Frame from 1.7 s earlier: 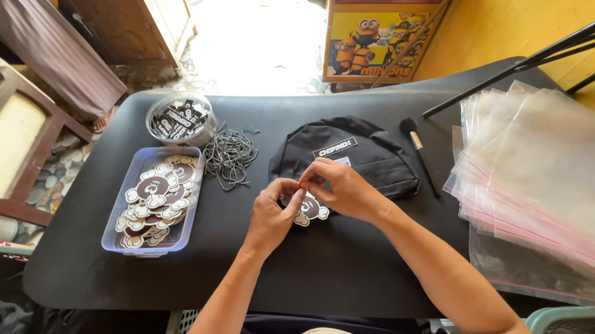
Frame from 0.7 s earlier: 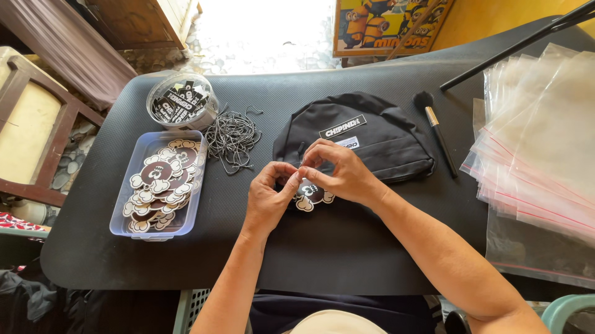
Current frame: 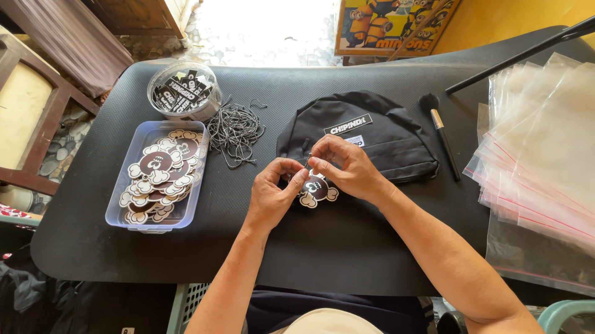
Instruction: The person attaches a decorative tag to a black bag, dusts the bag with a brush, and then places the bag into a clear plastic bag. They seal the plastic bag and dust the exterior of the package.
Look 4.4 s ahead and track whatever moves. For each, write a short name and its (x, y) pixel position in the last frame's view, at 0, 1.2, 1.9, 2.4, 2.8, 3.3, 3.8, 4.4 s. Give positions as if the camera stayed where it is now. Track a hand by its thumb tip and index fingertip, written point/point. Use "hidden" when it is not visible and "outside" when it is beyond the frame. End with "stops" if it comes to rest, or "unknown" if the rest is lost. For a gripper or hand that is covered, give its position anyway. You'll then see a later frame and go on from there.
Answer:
skull-and-crossbones tag with chain: (315, 188) (315, 188) (314, 186) (314, 188) (308, 176) (303, 173) (301, 171) (298, 168)
right hand: (310, 161)/(310, 164) (314, 164)/(310, 163) (323, 157)/(307, 151) (312, 168)/(310, 168) (321, 160)/(316, 161) (322, 181)/(315, 186) (311, 174)/(301, 170) (307, 170)/(296, 166)

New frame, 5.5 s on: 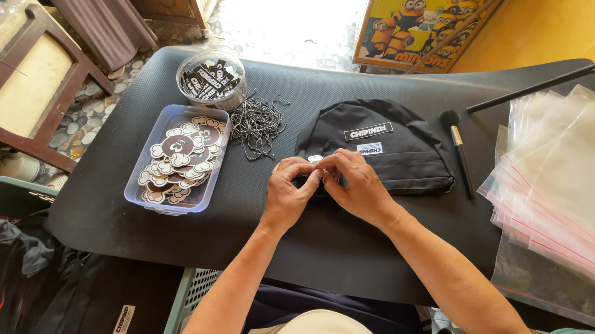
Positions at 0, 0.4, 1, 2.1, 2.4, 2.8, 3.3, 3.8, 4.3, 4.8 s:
right hand: (325, 173)/(318, 168) (325, 174)/(318, 170) (325, 176)/(326, 168) (325, 176)/(322, 165) (327, 175)/(323, 163) (328, 173)/(325, 163) (331, 165)/(335, 163) (319, 173)/(321, 171) stops

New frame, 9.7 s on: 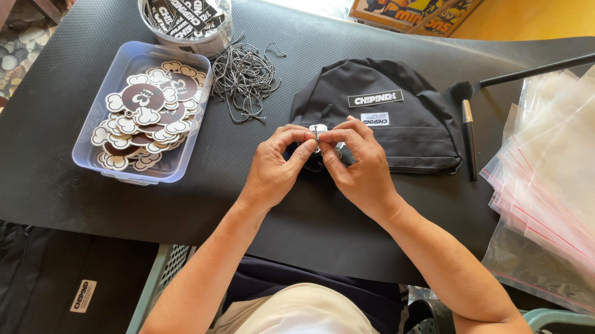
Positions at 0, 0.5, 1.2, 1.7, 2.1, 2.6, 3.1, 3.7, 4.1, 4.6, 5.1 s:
skull-and-crossbones tag with chain: (321, 135) (320, 136) (321, 136) (321, 136) (320, 137) (318, 139) (316, 143) (315, 153) stops
left hand: (314, 142)/(318, 143) (315, 145)/(318, 144) (318, 144)/(319, 144) (321, 146)/(320, 144) (323, 149)/(320, 143) (323, 150)/(321, 143) (323, 149)/(319, 145) (324, 146)/(322, 143) (323, 150)/(318, 146) (323, 145)/(322, 143) (325, 151)/(321, 146)
right hand: (321, 144)/(320, 137) (321, 144)/(323, 139) (325, 142)/(324, 139) (333, 143)/(330, 140) (332, 143)/(330, 141) (332, 143)/(330, 142) (331, 144)/(329, 142) (333, 143)/(333, 141) (332, 141)/(331, 140) (333, 142)/(332, 141) (331, 151)/(333, 131)

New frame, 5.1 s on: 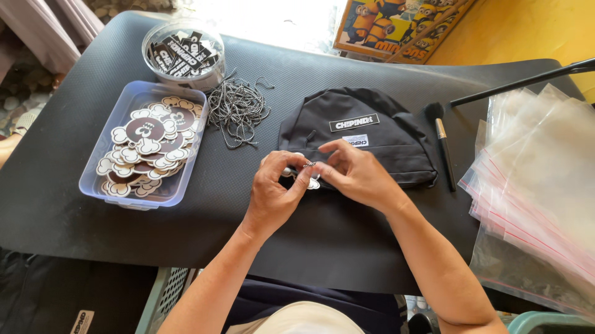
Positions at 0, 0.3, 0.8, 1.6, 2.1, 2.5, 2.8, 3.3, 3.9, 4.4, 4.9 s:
skull-and-crossbones tag with chain: (303, 173) (319, 150) (314, 172) (310, 166) stops
black fabric bag: (358, 137) (358, 137) (358, 144) (355, 154) (356, 154) (359, 152) (360, 151) (356, 154) (355, 148) (356, 147) (350, 148)
black makeup brush: (443, 142) (443, 142) (443, 142) (443, 142) (443, 142) (437, 129) (449, 96) (409, 89) (397, 99) (446, 116) (390, 101)
left hand: (312, 170)/(309, 165) (308, 165)/(302, 148) (312, 171)/(305, 153) (318, 114)/(306, 105) (315, 108)/(308, 110) (311, 104)/(306, 105) (318, 109)/(306, 104) (335, 105)/(321, 98) (322, 97)/(322, 93) (324, 96)/(325, 91) (306, 77)/(302, 93)
right hand: (319, 170)/(320, 152) (344, 135)/(349, 117) (368, 131)/(369, 113) (366, 138)/(367, 132) (404, 120)/(409, 111) (428, 145)/(441, 134) (443, 106)/(447, 93) (417, 107)/(413, 96) (407, 106)/(408, 99) (473, 94)/(462, 108) (406, 103)/(404, 101)

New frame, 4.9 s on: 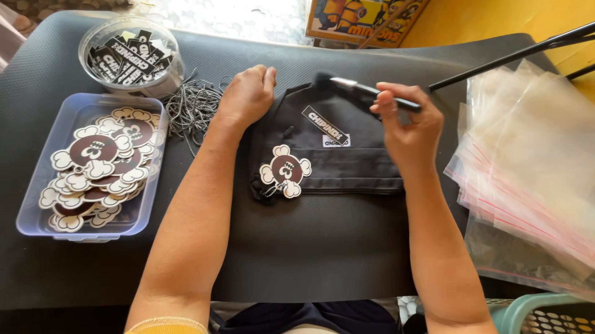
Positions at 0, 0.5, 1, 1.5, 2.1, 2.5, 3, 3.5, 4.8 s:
black makeup brush: (365, 92) (382, 79) (409, 147) (320, 129) (451, 147) (416, 188) (344, 160) (444, 139) (343, 103)
left hand: (273, 70)/(271, 88) (276, 63)/(270, 88) (286, 95)/(280, 92) (279, 78)/(275, 91) (288, 91)/(279, 93) (287, 96)/(279, 94) (286, 93)/(280, 95) (288, 95)/(280, 94) (264, 46)/(274, 85)
right hand: (383, 93)/(380, 90) (396, 83)/(391, 80) (437, 134)/(420, 146) (332, 121)/(325, 130) (476, 131)/(463, 149) (427, 176)/(419, 185) (346, 152)/(341, 153) (461, 143)/(454, 138) (332, 106)/(328, 101)

